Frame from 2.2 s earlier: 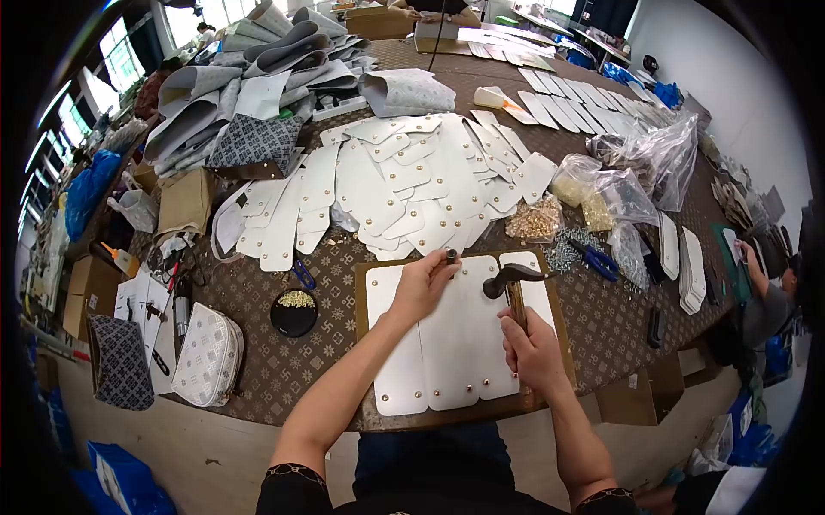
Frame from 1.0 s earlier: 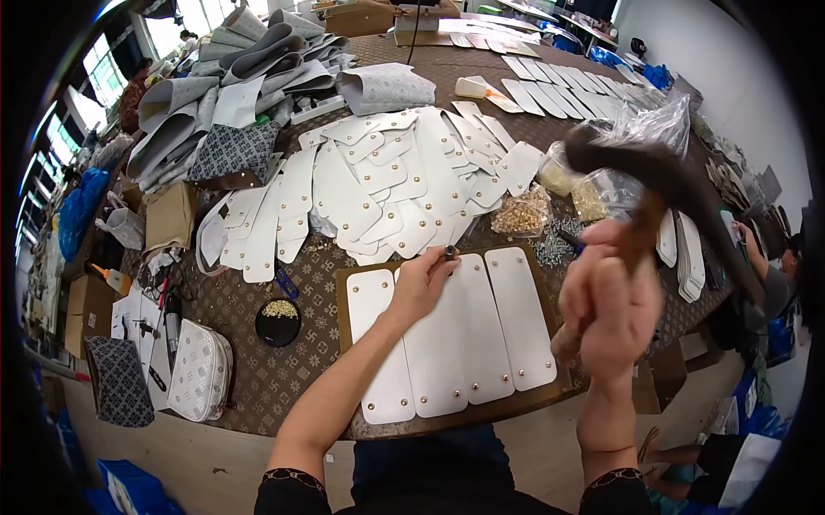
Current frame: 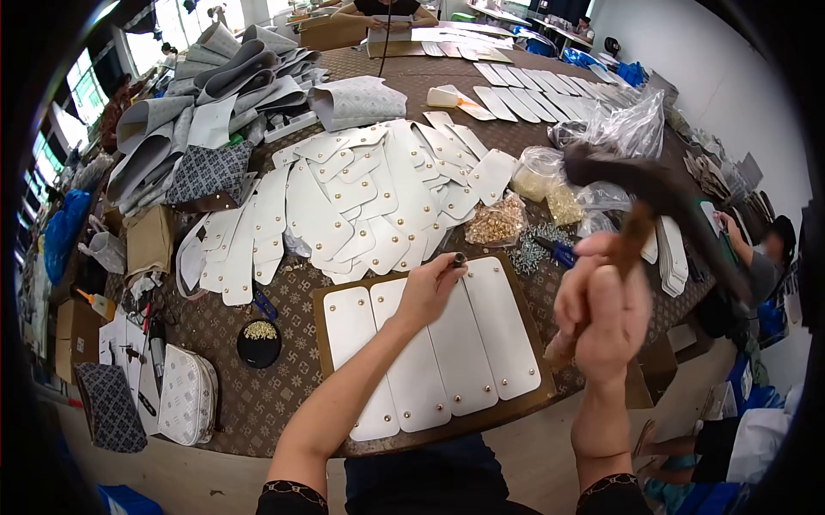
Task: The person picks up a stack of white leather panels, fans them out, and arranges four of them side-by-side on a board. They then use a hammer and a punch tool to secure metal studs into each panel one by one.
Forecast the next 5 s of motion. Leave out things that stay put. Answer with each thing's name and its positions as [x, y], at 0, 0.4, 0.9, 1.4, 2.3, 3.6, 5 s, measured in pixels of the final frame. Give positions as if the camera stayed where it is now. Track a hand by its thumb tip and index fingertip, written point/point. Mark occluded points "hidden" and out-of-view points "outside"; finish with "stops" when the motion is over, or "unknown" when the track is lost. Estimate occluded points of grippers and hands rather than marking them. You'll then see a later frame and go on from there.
claw hammer with wooden handle: [634, 234] [526, 284] [596, 245] [550, 290] [535, 262] [411, 409] [415, 441]
metal punch tool: [458, 260] [459, 258] [476, 255] [477, 254] [501, 254] [346, 418] [380, 418]
left hand: [460, 272]/[461, 264] [463, 273]/[463, 266] [477, 267]/[475, 261] [481, 264]/[479, 257] [510, 266]/[507, 258] [354, 427]/[351, 414] [383, 417]/[385, 404]
right hand: [598, 265]/[575, 254] [512, 304]/[505, 313] [584, 271]/[569, 272] [538, 307]/[528, 319] [530, 276]/[526, 289] [415, 428]/[418, 436] [421, 466]/[426, 458]

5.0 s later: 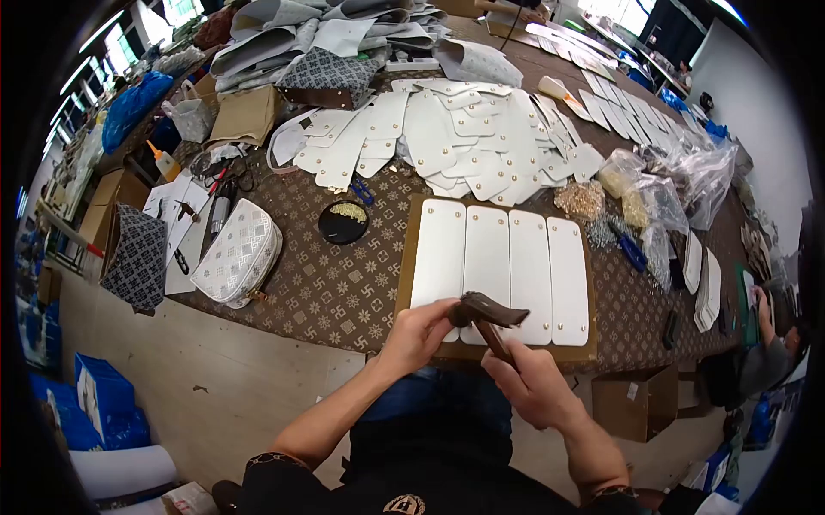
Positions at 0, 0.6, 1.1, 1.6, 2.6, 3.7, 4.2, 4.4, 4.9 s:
claw hammer with wooden handle: [491, 335] [676, 328] [583, 322] [755, 406] [703, 384] [604, 344] [644, 345] [772, 402] [638, 352]
metal punch tool: [455, 313] [477, 312] [488, 312] [513, 315] [534, 313] [563, 314] [575, 311] [579, 313] [584, 310]
left hand: [458, 312]/[464, 301] [480, 322]/[484, 310] [491, 321]/[499, 308] [514, 324]/[519, 314] [529, 320]/[538, 311] [562, 322]/[569, 310] [573, 321]/[580, 312] [575, 321]/[583, 315] [583, 321]/[588, 310]
right hand: [491, 361]/[492, 359] [640, 350]/[622, 351] [566, 350]/[554, 361] [739, 426]/[702, 412] [647, 396]/[626, 389] [596, 359]/[588, 375] [637, 365]/[619, 379] [761, 410]/[737, 399] [631, 369]/[612, 382]

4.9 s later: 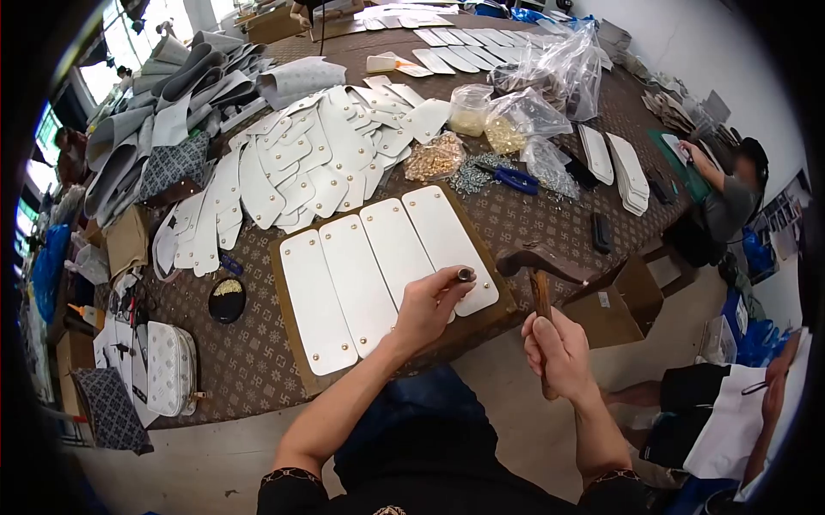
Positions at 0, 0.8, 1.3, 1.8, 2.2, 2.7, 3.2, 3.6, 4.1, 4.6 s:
claw hammer with wooden handle: [541, 295] [539, 284] [451, 270] [356, 278] [324, 249] [312, 233] [339, 189] [329, 223] [351, 202] [383, 206]
metal punch tool: [465, 274] [496, 271] [374, 255] [268, 234] [276, 234] [276, 233] [303, 223] [306, 222] [322, 215] [325, 215]
left hand: [469, 287]/[471, 273] [498, 281]/[499, 270] [379, 267]/[378, 251] [273, 239]/[273, 231] [281, 242]/[281, 233] [281, 242]/[278, 234] [308, 230]/[309, 224] [309, 237]/[308, 229] [323, 223]/[327, 217] [328, 225]/[329, 217]
right hand: [538, 318]/[527, 338] [545, 310]/[537, 335] [438, 311]/[441, 317] [346, 309]/[349, 314] [323, 282]/[337, 298] [306, 262]/[325, 275] [335, 224]/[348, 247] [329, 259]/[342, 274] [351, 231]/[362, 253] [376, 236]/[385, 259]

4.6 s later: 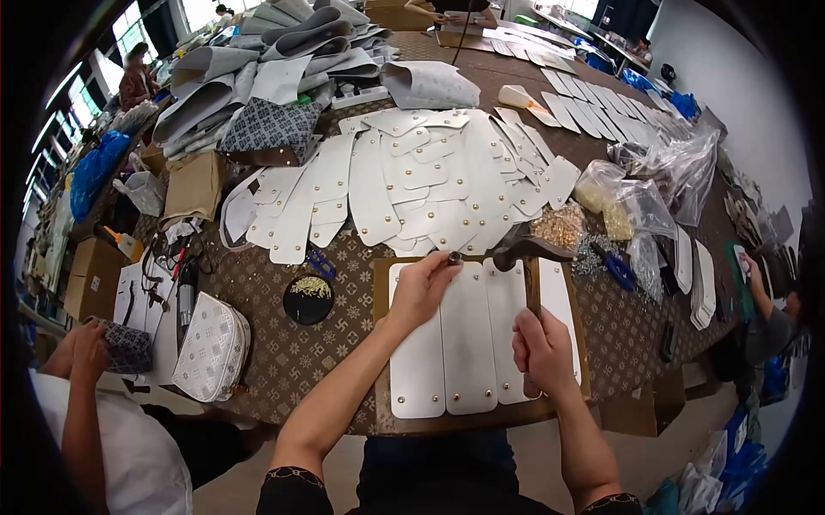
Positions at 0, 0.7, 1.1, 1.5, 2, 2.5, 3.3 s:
claw hammer with wooden handle: [532, 283] [579, 248] [567, 287] [639, 253] [577, 290] [624, 273] [586, 301]
metal punch tool: [454, 259] [486, 259] [491, 251] [502, 252] [506, 248] [532, 251] [545, 250]
left hand: [455, 271]/[457, 261] [482, 271]/[485, 264] [492, 261]/[494, 254] [501, 264]/[500, 257] [510, 259]/[508, 252] [533, 263]/[531, 254] [546, 260]/[546, 254]
right hand: [519, 313]/[515, 335] [550, 289]/[543, 298] [557, 312]/[544, 333] [619, 290]/[600, 305] [565, 315]/[555, 336] [611, 306]/[596, 324] [578, 319]/[567, 340]

